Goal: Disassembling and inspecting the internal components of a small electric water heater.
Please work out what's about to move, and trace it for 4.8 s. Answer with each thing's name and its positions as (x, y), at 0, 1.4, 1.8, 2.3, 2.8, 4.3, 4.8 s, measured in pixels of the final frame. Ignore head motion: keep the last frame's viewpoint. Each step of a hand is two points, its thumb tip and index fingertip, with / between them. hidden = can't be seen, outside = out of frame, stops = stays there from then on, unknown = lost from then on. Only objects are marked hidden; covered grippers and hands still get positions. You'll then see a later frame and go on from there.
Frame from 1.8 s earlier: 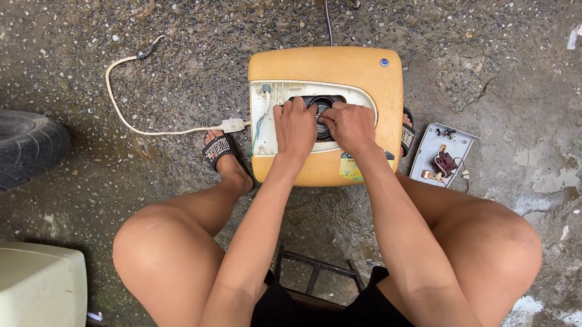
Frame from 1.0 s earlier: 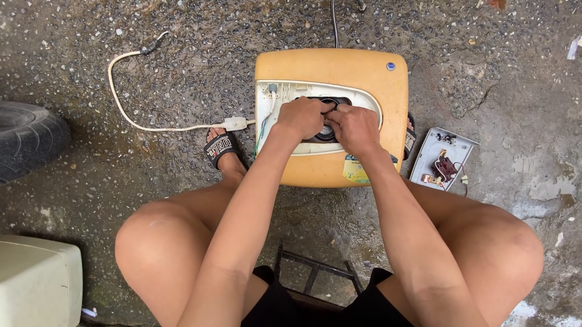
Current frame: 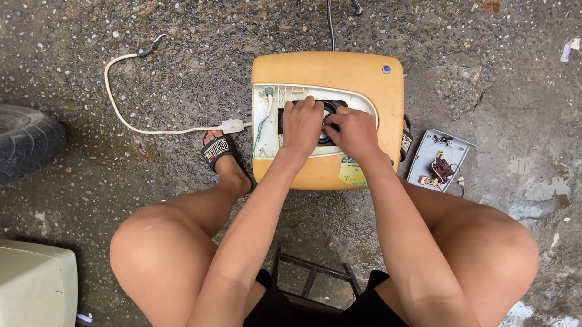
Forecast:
right hand: (328, 127)/(327, 125) (328, 113)/(328, 112) (330, 110)/(329, 109) (338, 135)/(331, 135) (340, 137)/(330, 129) (328, 113)/(333, 105) (326, 113)/(338, 105)

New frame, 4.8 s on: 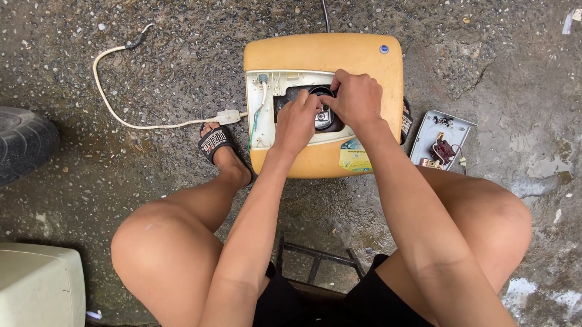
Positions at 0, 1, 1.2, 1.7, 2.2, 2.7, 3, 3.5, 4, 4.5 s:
left hand: (319, 109)/(314, 109) (316, 108)/(313, 109) (317, 107)/(312, 107) (315, 105)/(312, 105) (323, 100)/(315, 103) (317, 102)/(314, 101) (319, 99)/(316, 101) (320, 97)/(316, 100) (321, 98)/(317, 101) (316, 100)/(317, 98)
right hand: (325, 100)/(337, 91) (330, 101)/(338, 96) (338, 108)/(339, 94) (335, 106)/(342, 102) (333, 120)/(329, 110) (323, 112)/(322, 109) stops

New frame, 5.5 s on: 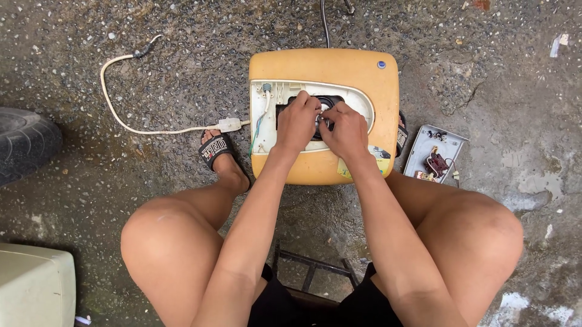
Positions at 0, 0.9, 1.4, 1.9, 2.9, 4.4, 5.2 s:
left hand: (317, 109)/(316, 109) (310, 120)/(311, 119) (309, 119)/(309, 120) (312, 119)/(310, 121) (314, 116)/(314, 115) (318, 108)/(316, 109) (318, 109)/(318, 110)
right hand: (322, 122)/(321, 117) (326, 116)/(326, 108) (325, 115)/(323, 111) (324, 110)/(323, 112) (334, 126)/(333, 120) (324, 120)/(323, 118) (324, 120)/(323, 119)

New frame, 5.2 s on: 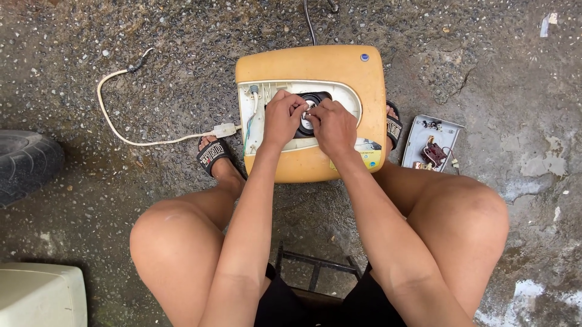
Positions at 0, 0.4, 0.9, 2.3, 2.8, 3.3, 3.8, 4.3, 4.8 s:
brass-colored metal bracket: (423, 166) (423, 166) (423, 166) (423, 166) (423, 166) (423, 166) (422, 170) (411, 170) (475, 95)
right hand: (311, 116)/(310, 115) (311, 116)/(310, 114) (333, 108)/(334, 104) (311, 115)/(309, 113) (326, 116)/(327, 105) (498, 202)/(502, 199) (426, 179)/(418, 168) (414, 171)/(417, 167) (472, 105)/(482, 85)

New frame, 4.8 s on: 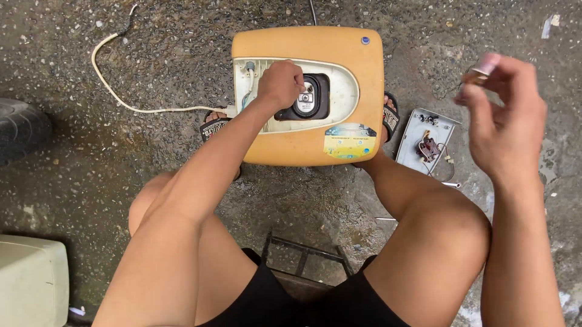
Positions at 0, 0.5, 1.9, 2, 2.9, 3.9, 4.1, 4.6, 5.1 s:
brass-colored metal bracket: (476, 78) (319, 98) (307, 97) (309, 98) (307, 98) (298, 102) stops
left hand: (296, 87)/(299, 91) (293, 86)/(301, 89) (292, 83)/(299, 78) (293, 86)/(300, 79) (289, 83)/(296, 89) (293, 87)/(297, 89) (293, 86)/(298, 88) stops
right hand: (473, 85)/(484, 64) (332, 102)/(322, 95) (312, 98)/(310, 99) (311, 104)/(317, 89) (317, 103)/(318, 85) (432, 135)/(431, 133) (431, 133)/(428, 130) (434, 134)/(428, 128) (419, 121)/(418, 118)

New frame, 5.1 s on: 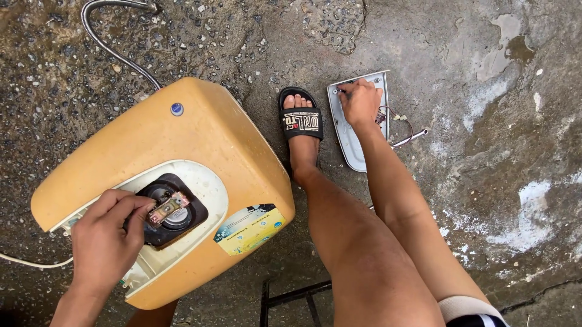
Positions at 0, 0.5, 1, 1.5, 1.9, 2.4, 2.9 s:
small dark nut: hidden (351, 84) (340, 95) (88, 282) (160, 206) (162, 200) (164, 199)
left hand: (141, 205)/(150, 201) (144, 204)/(151, 199) (144, 201)/(146, 203) (155, 200)/(151, 204) (149, 205)/(148, 211) (142, 205)/(147, 215) (142, 207)/(145, 213)
right hand: (341, 92)/(339, 88) (344, 89)/(346, 95) (345, 90)/(346, 90) (114, 285)/(86, 278) (168, 206)/(166, 206) (172, 202)/(172, 200) (175, 203)/(176, 200)

